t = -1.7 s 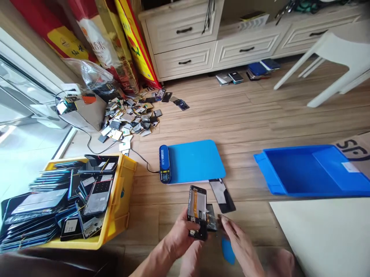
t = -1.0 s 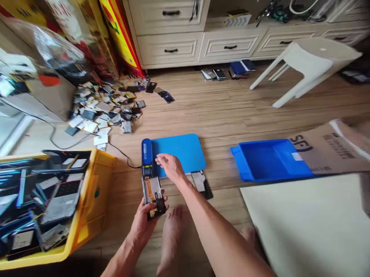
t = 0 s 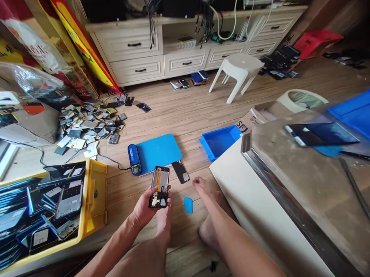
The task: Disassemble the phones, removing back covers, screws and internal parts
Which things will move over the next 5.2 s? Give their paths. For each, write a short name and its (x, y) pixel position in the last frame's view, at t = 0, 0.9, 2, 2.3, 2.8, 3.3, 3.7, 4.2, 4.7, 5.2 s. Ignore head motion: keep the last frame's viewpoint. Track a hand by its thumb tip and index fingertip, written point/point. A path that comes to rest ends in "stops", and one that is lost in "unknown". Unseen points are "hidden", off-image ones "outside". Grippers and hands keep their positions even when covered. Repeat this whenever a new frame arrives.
opened phone body with orange flex cable: (160, 187) (170, 178) hidden hidden hidden hidden hidden hidden hidden hidden
black phone back cover with white label: (181, 172) (177, 165) hidden hidden hidden hidden hidden hidden hidden hidden
left hand: (159, 187)/(165, 184) (169, 178)/(171, 178) unknown

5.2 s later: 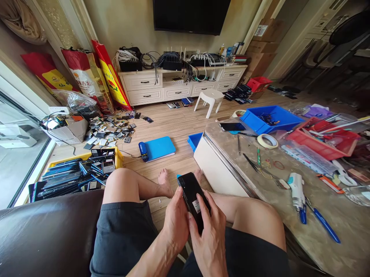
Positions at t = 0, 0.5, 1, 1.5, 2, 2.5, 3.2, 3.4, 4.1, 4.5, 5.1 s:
opened phone body with orange flex cable: (191, 204) (192, 205) (192, 204) (196, 205) (194, 211) (196, 214) stops
black phone back cover with white label: (194, 202) (195, 203) (195, 203) (199, 205) (207, 213) (210, 218) (213, 219) (214, 219) (213, 220) (213, 220) (219, 221)
left hand: (185, 185)/(194, 177) (186, 188)/(187, 180) (188, 187)/(188, 179) (186, 187)/(198, 183) (188, 190)/(194, 188) (197, 201)/(195, 193) (198, 206)/(193, 189) (198, 207)/(193, 189) (197, 208)/(191, 188) (192, 203)/(190, 186) (187, 193)/(193, 189)
right hand: (191, 212)/(199, 195) (192, 214)/(200, 199) (192, 213)/(202, 198) (198, 214)/(206, 200) (208, 219)/(213, 205) (218, 220)/(215, 213) (223, 220)/(218, 214) (223, 220)/(219, 214) (222, 221)/(219, 215) (223, 221)/(219, 215) (229, 221)/(224, 216)

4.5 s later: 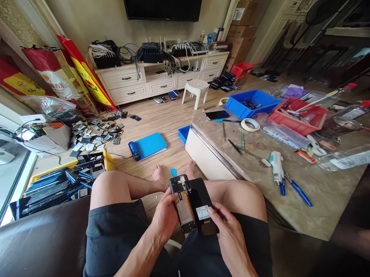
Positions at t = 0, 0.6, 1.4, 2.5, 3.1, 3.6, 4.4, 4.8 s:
opened phone body with orange flex cable: (183, 204) (185, 203) (186, 203) (186, 202) (187, 202) (195, 214) (181, 209) (183, 211)
black phone back cover with white label: (201, 207) (205, 207) (206, 207) (205, 209) (204, 207) (218, 215) (203, 208) (204, 208)
left hand: (180, 194)/(178, 179) (174, 186)/(181, 181) (175, 184)/(184, 181) (183, 188)/(182, 178) (179, 184)/(195, 189) (197, 198)/(185, 177) (181, 189)/(191, 190) (179, 188)/(187, 188)
right hand: (209, 206)/(207, 201) (213, 206)/(211, 202) (216, 204)/(213, 202) (212, 207)/(207, 206) (208, 207)/(206, 204) (215, 211)/(208, 209) (212, 205)/(206, 198) (215, 206)/(208, 197)

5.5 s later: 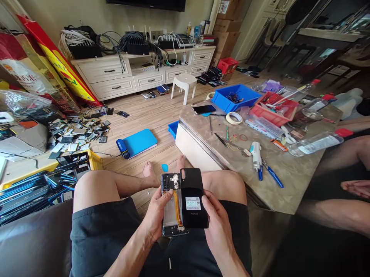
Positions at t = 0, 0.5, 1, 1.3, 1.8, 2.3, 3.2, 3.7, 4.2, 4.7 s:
left hand: (176, 189)/(175, 183) (177, 192)/(174, 185) (174, 194)/(173, 186) (162, 180)/(178, 180) (166, 181)/(180, 182) (171, 186)/(173, 180) (176, 193)/(174, 182) (178, 198)/(175, 187) (178, 201)/(175, 188) (166, 182)/(176, 180)

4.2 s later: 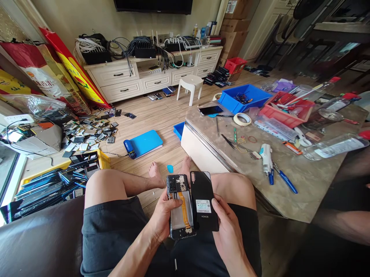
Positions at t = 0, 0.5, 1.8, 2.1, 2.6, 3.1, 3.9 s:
opened phone body with orange flex cable: (180, 206) (180, 206) (181, 208) (182, 208) (176, 206) (185, 214) (187, 215)
left hand: (184, 202)/(181, 189) (172, 183)/(182, 181) (180, 196)/(180, 188) (181, 195)/(181, 186) (172, 184)/(184, 187) (195, 201)/(181, 177) (192, 197)/(184, 178)
right hand: (212, 198)/(208, 193) (212, 197)/(208, 192) (212, 199)/(207, 194) (212, 198)/(207, 194) (210, 199)/(206, 197) (205, 200)/(201, 199) (204, 200)/(200, 199)

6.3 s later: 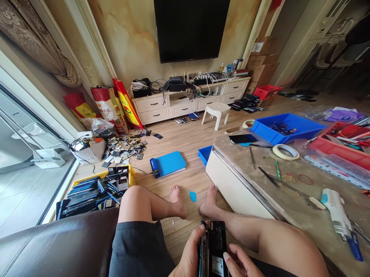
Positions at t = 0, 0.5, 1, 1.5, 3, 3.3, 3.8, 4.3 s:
opened phone body with orange flex cable: (203, 252) (206, 258) (206, 259) (204, 260) (208, 266) (209, 261) (209, 271) (210, 273)
black phone back cover with white label: hidden hidden (231, 257) (220, 252) (242, 267) (243, 263) (242, 254) (247, 255)
left hand: (206, 256)/(205, 225) (198, 241)/(204, 221) (198, 217)/(211, 215) (196, 216)/(219, 227) (208, 230)/(216, 233) (210, 229)/(210, 221) (211, 234)/(206, 219) (210, 231)/(209, 220)

